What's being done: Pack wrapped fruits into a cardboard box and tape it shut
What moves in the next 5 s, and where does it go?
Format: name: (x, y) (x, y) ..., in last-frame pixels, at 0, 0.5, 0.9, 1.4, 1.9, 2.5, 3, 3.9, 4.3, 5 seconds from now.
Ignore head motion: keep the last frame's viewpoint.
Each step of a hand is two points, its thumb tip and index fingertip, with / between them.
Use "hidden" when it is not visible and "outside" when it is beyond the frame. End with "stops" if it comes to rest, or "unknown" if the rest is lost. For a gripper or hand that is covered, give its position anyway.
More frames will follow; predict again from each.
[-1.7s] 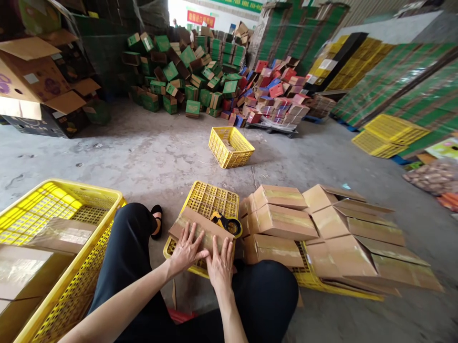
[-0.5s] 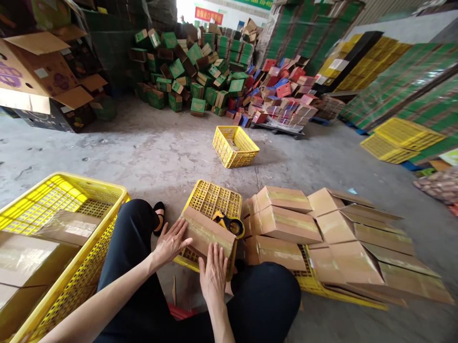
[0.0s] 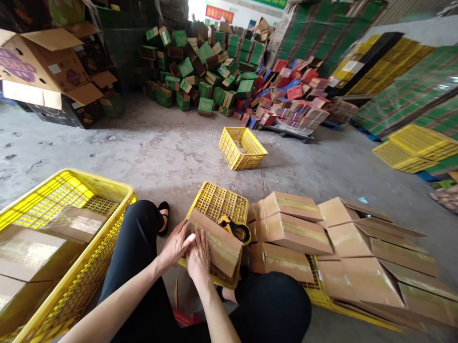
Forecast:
left hand: (192, 236)/(191, 222) (191, 236)/(190, 220) (201, 245)/(197, 226) (221, 269)/(221, 247) (212, 254)/(210, 234) (200, 236)/(196, 221) (197, 233)/(198, 222) (196, 238)/(195, 224) (189, 227)/(186, 221) (207, 234)/(214, 220)
right hand: (191, 246)/(191, 230) (194, 238)/(198, 224) (219, 255)/(227, 243) (218, 267)/(227, 253) (206, 269)/(218, 256) (209, 249)/(218, 239) (197, 234)/(198, 221) (223, 269)/(235, 260) (231, 264)/(244, 252) (196, 246)/(202, 226)

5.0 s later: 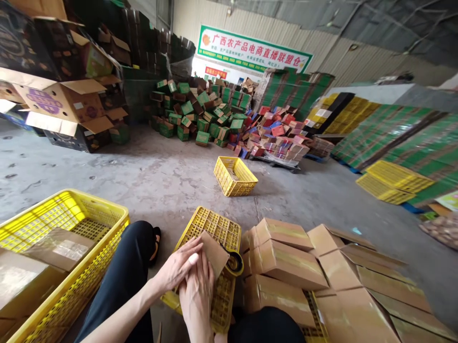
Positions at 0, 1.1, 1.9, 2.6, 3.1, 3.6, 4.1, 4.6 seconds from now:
left hand: (196, 254)/(203, 241) (212, 276)/(211, 249) (201, 268)/(207, 256) (192, 280)/(201, 261) (195, 276)/(204, 261) (196, 278)/(204, 260) (197, 279)/(203, 257) (211, 281)/(213, 255)
right hand: (184, 269)/(191, 247) (203, 281)/(224, 260) (209, 274)/(218, 254) (194, 252)/(201, 237) (196, 273)/(202, 252) (204, 291)/(209, 267) (219, 295)/(223, 274) (221, 275)/(223, 263)

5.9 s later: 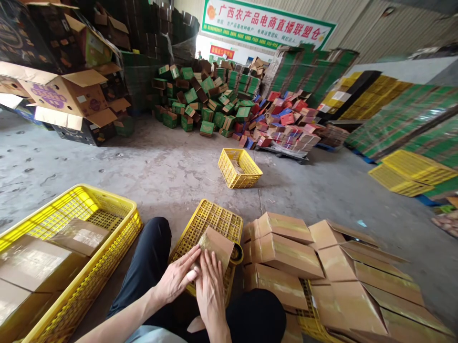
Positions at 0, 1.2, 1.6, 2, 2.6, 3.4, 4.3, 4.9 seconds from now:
left hand: (196, 273)/(201, 250) (203, 261)/(207, 244) (218, 268)/(220, 247) (208, 277)/(210, 248) (210, 290)/(214, 260) (220, 285)/(220, 250) (206, 274)/(211, 249) (198, 275)/(204, 251)
right hand: (199, 271)/(202, 252) (214, 266)/(223, 250) (212, 274)/(226, 256) (210, 284)/(226, 268) (211, 287)/(219, 268) (215, 265)/(216, 250) (206, 276)/(216, 257) (200, 267)/(203, 247)

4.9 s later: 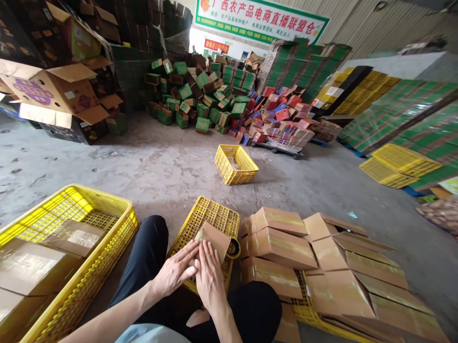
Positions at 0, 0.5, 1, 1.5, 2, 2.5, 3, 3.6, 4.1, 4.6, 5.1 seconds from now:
left hand: (196, 270)/(201, 247) (196, 269)/(201, 247) (195, 267)/(202, 248) (198, 265)/(205, 249) (203, 266)/(207, 250) (203, 261)/(210, 251) (207, 250)/(210, 250) (207, 243)/(211, 233) (207, 244)/(211, 233) (206, 253)/(211, 239) (204, 256)/(211, 248)
right hand: (198, 262)/(200, 243) (199, 244)/(199, 229) (193, 240)/(196, 228) (209, 267)/(223, 248) (200, 277)/(216, 257) (204, 269)/(207, 251) (213, 259)/(217, 243) (207, 262)/(216, 245) (197, 269)/(206, 249) (205, 276)/(213, 255) (210, 265)/(217, 248)

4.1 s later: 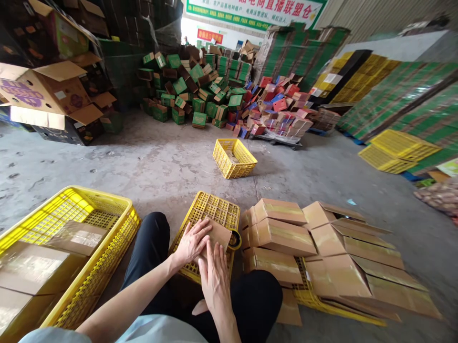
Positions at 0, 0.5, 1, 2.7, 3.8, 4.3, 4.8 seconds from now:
left hand: (208, 237)/(212, 226) (207, 246)/(212, 232) (205, 249)/(212, 241) (200, 237)/(201, 224) (205, 248)/(210, 247) (210, 226)/(202, 247) (214, 245)/(216, 230)
right hand: (199, 261)/(207, 242) (207, 268)/(214, 247) (212, 257)/(218, 240) (220, 249)/(230, 238) (207, 250)/(206, 234) (217, 234)/(215, 251) (217, 244)/(224, 231)

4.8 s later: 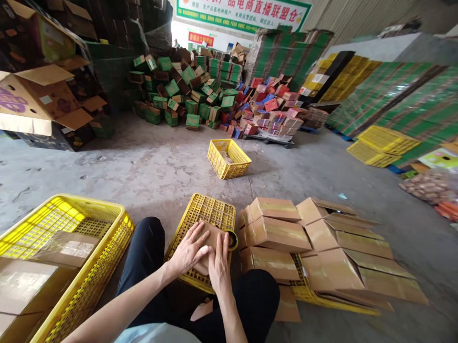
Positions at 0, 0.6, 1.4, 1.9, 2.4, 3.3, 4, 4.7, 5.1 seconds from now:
small taped brown cardboard box: (208, 248) (200, 245) (202, 255) (197, 255) (199, 255) (199, 255) (200, 255) (199, 252) (198, 250)
left hand: (209, 247)/(211, 231) (191, 233)/(194, 224) (186, 230)/(188, 224) (180, 227)/(182, 222) (184, 235)/(182, 229) (189, 268)/(190, 247) (186, 266)/(184, 246) (185, 261)/(184, 242) (196, 267)/(190, 244)
right hand: (213, 246)/(219, 232) (197, 254)/(218, 239) (180, 278)/(188, 252) (222, 270)/(222, 260) (215, 263)/(223, 257) (202, 266)/(208, 253) (186, 259)/(187, 246) (200, 260)/(205, 246) (205, 268)/(217, 255)

